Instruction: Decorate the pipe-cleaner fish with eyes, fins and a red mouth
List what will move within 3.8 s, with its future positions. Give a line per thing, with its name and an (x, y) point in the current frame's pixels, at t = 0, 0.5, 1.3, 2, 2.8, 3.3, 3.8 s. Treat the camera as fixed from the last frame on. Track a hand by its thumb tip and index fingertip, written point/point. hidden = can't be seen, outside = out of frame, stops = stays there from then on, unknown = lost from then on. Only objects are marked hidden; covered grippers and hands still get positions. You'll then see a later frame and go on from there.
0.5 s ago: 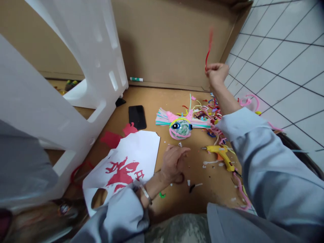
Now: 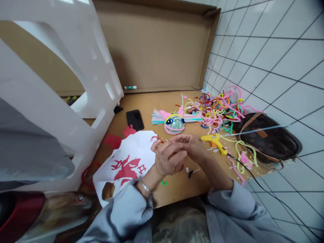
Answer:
red pipe cleaner: (156, 139) (173, 131) (175, 133) (162, 130) (159, 139) (170, 139) (173, 137)
left hand: (179, 152)/(184, 152) (169, 134)/(169, 135) (171, 134)/(171, 136) (165, 129)/(161, 127) (159, 131)/(154, 138) (171, 140)/(171, 141) (172, 141)/(171, 145)
right hand: (174, 145)/(172, 141) (174, 132)/(173, 131) (180, 132)/(182, 137) (176, 135)/(174, 144) (174, 139)/(174, 146) (175, 138)/(178, 143) (190, 124)/(190, 132)

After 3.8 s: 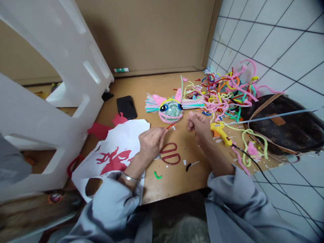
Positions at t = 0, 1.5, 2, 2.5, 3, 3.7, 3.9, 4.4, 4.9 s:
left hand: (167, 132)/(166, 136) (166, 131)/(167, 132) (164, 131)/(166, 129) (168, 126)/(171, 139) (170, 127)/(171, 131) (166, 130)/(168, 135) (167, 130)/(171, 136) (172, 132)/(173, 141) (173, 133)/(173, 142)
right hand: (188, 111)/(189, 121) (176, 126)/(174, 124) (175, 127)/(176, 132) (174, 126)/(177, 136) (174, 126)/(178, 136) (172, 129)/(169, 131) (173, 129)/(173, 133) (178, 125)/(177, 130) (177, 126)/(176, 130)

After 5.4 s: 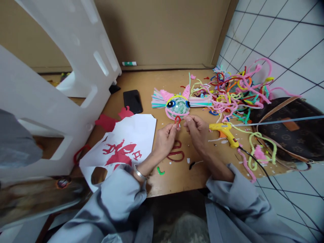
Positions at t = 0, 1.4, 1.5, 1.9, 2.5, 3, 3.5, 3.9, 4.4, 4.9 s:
red pipe cleaner: (178, 119) (182, 111) (181, 111) (181, 111) (183, 116) (184, 117) (183, 116) (180, 119) (180, 122) (177, 121)
left hand: (177, 125)/(179, 133) (182, 115)/(183, 123) (182, 114)/(183, 124) (182, 114)/(182, 124) (183, 121)/(181, 132) (185, 123)/(185, 134) (183, 122)/(183, 132) (178, 121)/(179, 124) (178, 122)/(179, 123) (176, 121)/(174, 129)
right hand: (187, 118)/(183, 123) (183, 117)/(181, 118) (183, 117)/(181, 118) (183, 117)/(181, 118) (183, 117)/(183, 122) (186, 117)/(186, 122) (185, 117)/(185, 123) (181, 121)/(181, 127) (180, 125)/(180, 130) (176, 125)/(178, 130)

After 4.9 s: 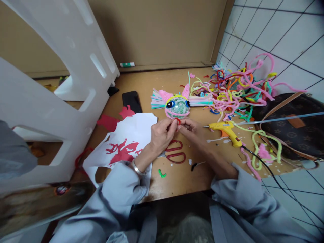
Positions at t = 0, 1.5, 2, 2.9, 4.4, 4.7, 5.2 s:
red pipe cleaner: (178, 122) (174, 120) (155, 119) (165, 118) (163, 119) (168, 125) (174, 121)
red-handled scissors: (172, 153) (172, 153) (169, 158) (179, 133) hidden (160, 168) (161, 166)
left hand: (177, 121)/(174, 130) (175, 120)/(173, 126) (151, 110)/(155, 114) (166, 118)/(167, 125) (166, 114)/(172, 117) (173, 119)/(177, 122) (176, 119)/(171, 132)
right hand: (176, 126)/(179, 130) (180, 121)/(182, 127) (174, 158)/(170, 158) (176, 135)/(173, 134) unknown

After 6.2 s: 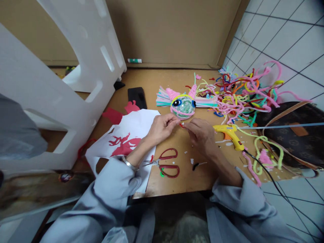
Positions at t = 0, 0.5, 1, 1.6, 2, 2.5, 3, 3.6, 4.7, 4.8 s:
red pipe cleaner: (181, 124) (183, 124) (184, 122) (184, 137) (193, 117) (197, 118) (192, 124) (175, 112) stops
left hand: (180, 121)/(175, 127) (180, 118)/(178, 129) (181, 121)/(178, 129) (187, 125)/(187, 125) (184, 118)/(179, 123) (186, 127)/(184, 128) (187, 130)/(182, 133) (187, 123)/(181, 124) (185, 123)/(185, 128) (185, 125)/(181, 135)
right hand: (188, 127)/(182, 129) (187, 126)/(185, 131) (187, 126)/(185, 130) (185, 126)/(186, 133) (190, 122)/(189, 126) (192, 122)/(187, 117) (203, 114)/(203, 116) (204, 118)/(199, 126) (192, 121)/(189, 124) (191, 122)/(189, 125)

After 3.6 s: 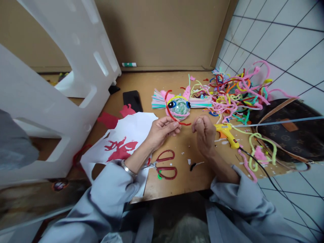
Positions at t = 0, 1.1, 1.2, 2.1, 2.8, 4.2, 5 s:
red pipe cleaner: (170, 113) (172, 112) (171, 114) (182, 124) (182, 127) (181, 133) (181, 131)
left hand: (181, 123)/(176, 125) (180, 124)/(180, 129) (180, 126)/(177, 135) (177, 125)/(176, 127) (178, 126)/(179, 130) (182, 129)/(184, 131) (180, 127)/(181, 127)
right hand: (198, 118)/(194, 126) (186, 122)/(184, 125) (186, 122)/(184, 125) (183, 125)/(180, 126) (184, 123)/(184, 128) (182, 123)/(185, 129) (182, 124)/(183, 125)

